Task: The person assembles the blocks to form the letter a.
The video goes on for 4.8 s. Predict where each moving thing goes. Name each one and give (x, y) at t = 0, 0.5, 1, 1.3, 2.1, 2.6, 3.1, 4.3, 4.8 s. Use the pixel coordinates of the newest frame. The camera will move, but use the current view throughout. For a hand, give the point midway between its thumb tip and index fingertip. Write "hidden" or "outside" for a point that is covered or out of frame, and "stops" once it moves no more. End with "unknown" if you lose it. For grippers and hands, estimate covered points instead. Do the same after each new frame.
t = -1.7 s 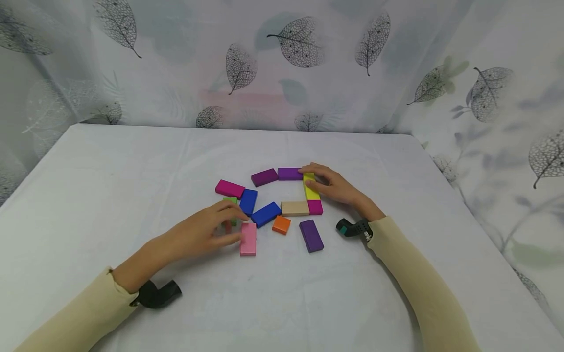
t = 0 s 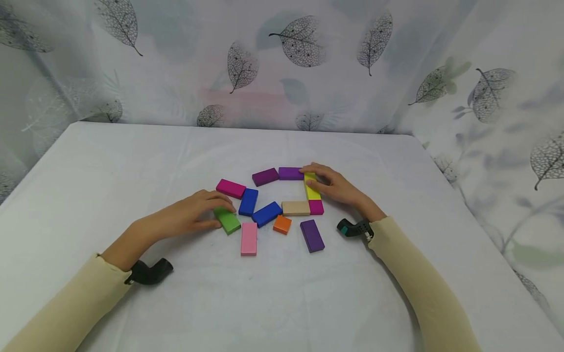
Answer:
green block: (227, 219) (225, 220) (235, 224) (244, 230) (261, 252) (265, 266) stops
left hand: (228, 220) (227, 222) (237, 227) (245, 233) (262, 254) (267, 268) (269, 272) (249, 247) (255, 257)

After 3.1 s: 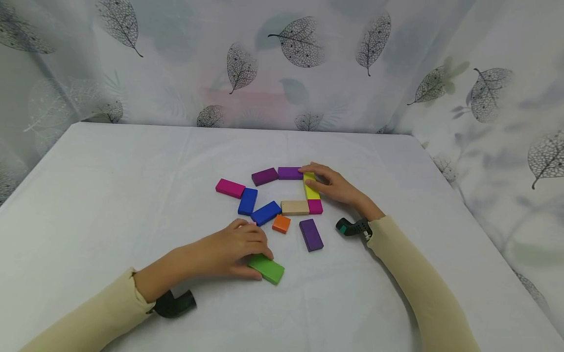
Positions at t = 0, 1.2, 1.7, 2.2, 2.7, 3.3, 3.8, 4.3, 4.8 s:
left hand: (269, 270) (249, 246) (254, 256) (258, 265) (262, 261) (291, 246) (315, 235) (318, 239) (322, 238)

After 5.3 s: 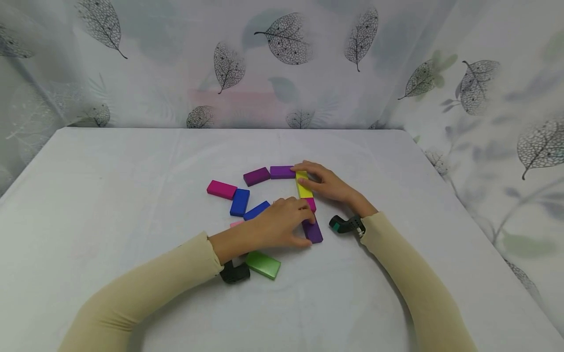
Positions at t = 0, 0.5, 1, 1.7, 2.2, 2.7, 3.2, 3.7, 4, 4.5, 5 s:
light pink block: (237, 227) (237, 227) (237, 227) (237, 227) (238, 240) stops
left hand: (313, 235) (315, 234) (302, 230) (257, 229) (257, 232) (259, 263) (269, 233) (272, 217) (271, 218) (276, 223) (277, 228)

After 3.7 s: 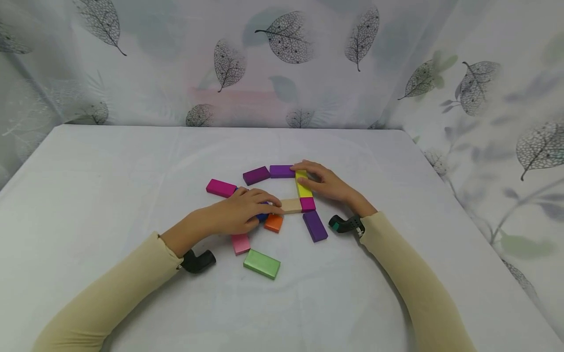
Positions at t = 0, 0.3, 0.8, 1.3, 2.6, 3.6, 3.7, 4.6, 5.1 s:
small orange block: (274, 223) (274, 223) (274, 223) (273, 224) (305, 252) (317, 255) stops
left hand: (272, 217) (271, 217) (275, 223) (276, 227) (309, 253) (319, 257) (319, 257) (318, 256) (303, 241)

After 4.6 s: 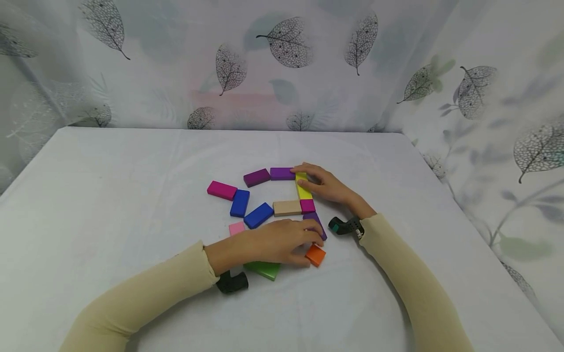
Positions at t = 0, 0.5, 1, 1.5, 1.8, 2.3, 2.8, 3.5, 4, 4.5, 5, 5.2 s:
long magenta block: (222, 191) (222, 191) (222, 191) (222, 191) (222, 191) (221, 192) (220, 194) (218, 194) (221, 188) (229, 191) (239, 198) (243, 200)
left hand: (318, 257) (303, 242) (278, 227) (256, 209) (241, 200) (228, 194) (222, 194) (218, 195) (221, 190) (229, 193) (240, 200) (245, 203)

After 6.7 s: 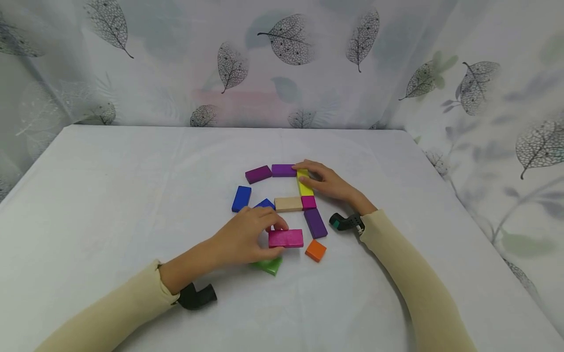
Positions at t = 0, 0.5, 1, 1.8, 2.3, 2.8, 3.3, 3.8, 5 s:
long magenta block: (285, 239) (298, 255) (299, 261) (298, 266) stops
left hand: (287, 242) (299, 258) (299, 265) (300, 268) (300, 267) (282, 238) (259, 214) (257, 214) (242, 197)

